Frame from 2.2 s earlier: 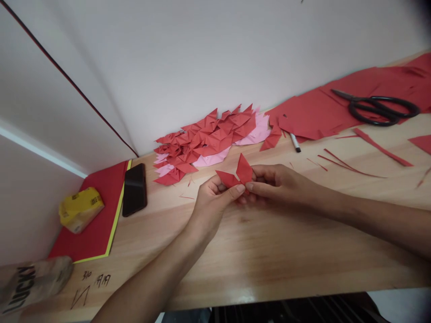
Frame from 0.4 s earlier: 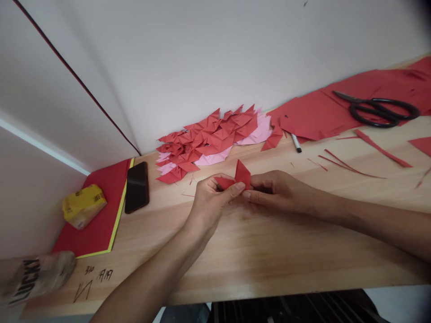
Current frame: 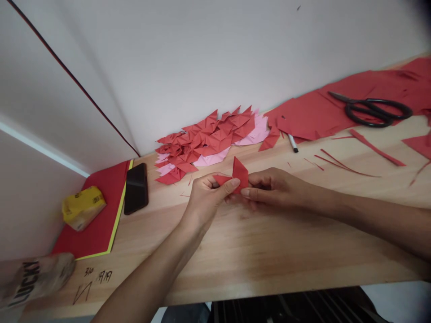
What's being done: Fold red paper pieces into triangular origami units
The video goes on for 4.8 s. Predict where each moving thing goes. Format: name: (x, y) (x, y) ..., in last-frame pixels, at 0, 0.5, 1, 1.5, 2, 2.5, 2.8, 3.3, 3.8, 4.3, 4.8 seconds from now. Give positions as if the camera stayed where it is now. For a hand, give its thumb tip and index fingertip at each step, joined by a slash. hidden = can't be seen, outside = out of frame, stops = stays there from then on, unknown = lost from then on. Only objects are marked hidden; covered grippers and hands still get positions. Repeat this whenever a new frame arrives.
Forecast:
red folded origami piece: (237, 178) (235, 177) (231, 180) (230, 180) (244, 193) (241, 186) (233, 181) stops
left hand: (243, 180)/(236, 187) (242, 180)/(237, 190) (245, 183)/(244, 188) (244, 181)/(242, 188) (256, 193)/(253, 197) (252, 188)/(249, 194) (245, 183)/(244, 187) (244, 181)/(244, 187) (245, 181)/(244, 187) (249, 189)/(243, 180) (248, 191)/(244, 197)
right hand: (242, 198)/(251, 206) (242, 196)/(247, 204) (244, 200)/(256, 206) (244, 195)/(254, 204) (244, 190)/(260, 197) (244, 189)/(261, 197) (245, 192)/(254, 201) (244, 193)/(249, 203) (244, 191)/(249, 200) (245, 187)/(250, 198) (245, 187)/(256, 197)

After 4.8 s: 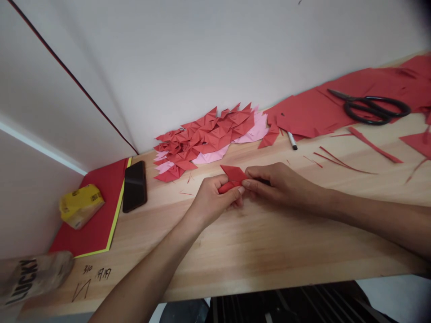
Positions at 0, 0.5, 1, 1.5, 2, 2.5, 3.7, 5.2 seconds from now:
right hand: (244, 184)/(255, 194) (244, 183)/(255, 193) (245, 188)/(246, 197) (249, 189)/(243, 199) (248, 193)/(245, 203) (251, 192)/(251, 203) stops

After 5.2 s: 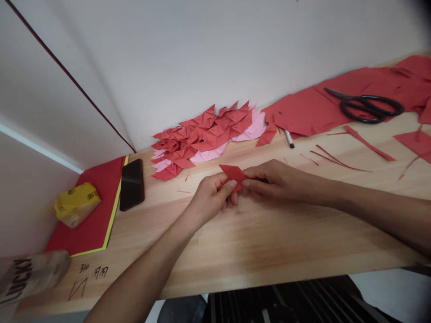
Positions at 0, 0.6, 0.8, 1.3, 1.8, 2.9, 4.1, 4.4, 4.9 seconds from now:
red folded origami piece: (234, 176) (231, 179) (232, 180) (231, 179) (232, 184) (232, 190) (231, 193) stops
left hand: (241, 180)/(237, 192) (244, 181)/(241, 187) (244, 180)/(241, 189) (243, 180)/(241, 187) (246, 182)/(244, 194) (251, 186)/(242, 195) (246, 184)/(240, 194) (241, 178)/(237, 194) (242, 178)/(238, 192)
right hand: (247, 186)/(247, 198) (248, 191)/(250, 202) (247, 191)/(246, 200) (248, 189)/(253, 199) (249, 193)/(252, 202) (249, 196)/(254, 205) (247, 194)/(260, 201) (246, 194)/(261, 199) (246, 192)/(264, 196)

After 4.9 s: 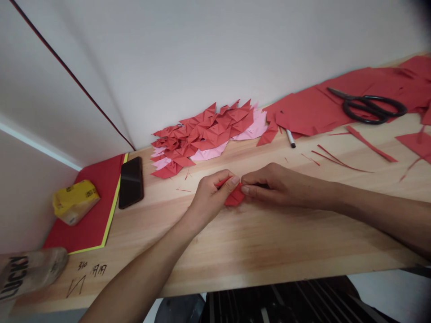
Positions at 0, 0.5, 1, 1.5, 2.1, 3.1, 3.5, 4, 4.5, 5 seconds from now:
red folded origami piece: (233, 194) (230, 182) (229, 179) (234, 172) (237, 174) (230, 173) (232, 172) (233, 174) (237, 172) (235, 167)
left hand: (243, 178)/(238, 191) (245, 178)/(239, 196) (242, 176)/(236, 194) (228, 169)/(230, 167) (244, 183)/(241, 179) (237, 176)/(234, 183) (237, 178)/(236, 176) (239, 187)/(239, 181) (239, 187)/(230, 164) (234, 183)/(238, 183)
right hand: (246, 192)/(265, 196) (244, 187)/(254, 196) (242, 182)/(260, 190) (242, 169)/(260, 184) (241, 182)/(249, 196) (248, 181)/(238, 180) (250, 177)/(242, 178) (244, 180)/(246, 183) (242, 179)/(250, 180) (241, 176)/(246, 178)

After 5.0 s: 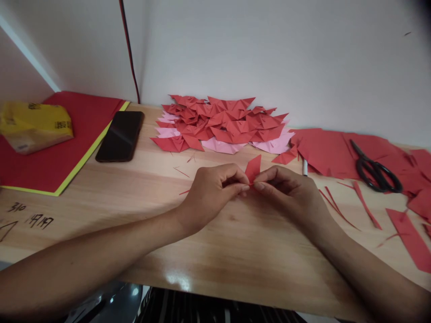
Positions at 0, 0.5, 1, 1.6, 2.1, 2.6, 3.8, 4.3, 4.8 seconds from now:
red folded origami piece: (253, 172) (254, 171) (252, 174) (254, 175) (254, 180) (257, 180) (257, 171) (261, 177) (260, 173)
left hand: (246, 188)/(250, 190) (243, 184)/(246, 188) (245, 182)/(238, 175) (250, 188)/(247, 191) (248, 198)/(245, 203) (252, 196)/(242, 206) (256, 185)/(248, 199) (251, 183)/(257, 177) (255, 191)/(255, 185)
right hand: (255, 183)/(256, 187) (255, 181)/(260, 184) (253, 181)/(254, 182) (252, 182)/(262, 193) (249, 189)/(246, 191) (252, 191)/(255, 199) (254, 181)/(254, 183) (258, 183)/(255, 191) (256, 182)/(257, 189)

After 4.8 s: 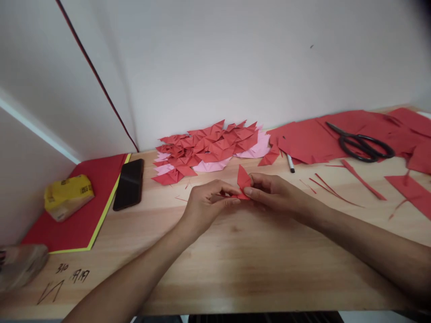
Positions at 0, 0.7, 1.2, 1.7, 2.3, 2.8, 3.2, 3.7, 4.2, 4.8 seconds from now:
left hand: (242, 201)/(241, 196) (242, 198)/(239, 194) (241, 194)/(236, 195) (239, 192)/(234, 194) (246, 192)/(239, 197) (244, 191)/(233, 189) (242, 193)/(238, 196) (242, 195)/(240, 197) stops
right hand: (242, 192)/(248, 198) (243, 190)/(249, 198) (242, 192)/(251, 199) (242, 201)/(246, 204) (243, 202)/(245, 205) (244, 196)/(245, 204) (243, 196)/(246, 204) (245, 199)/(246, 201) stops

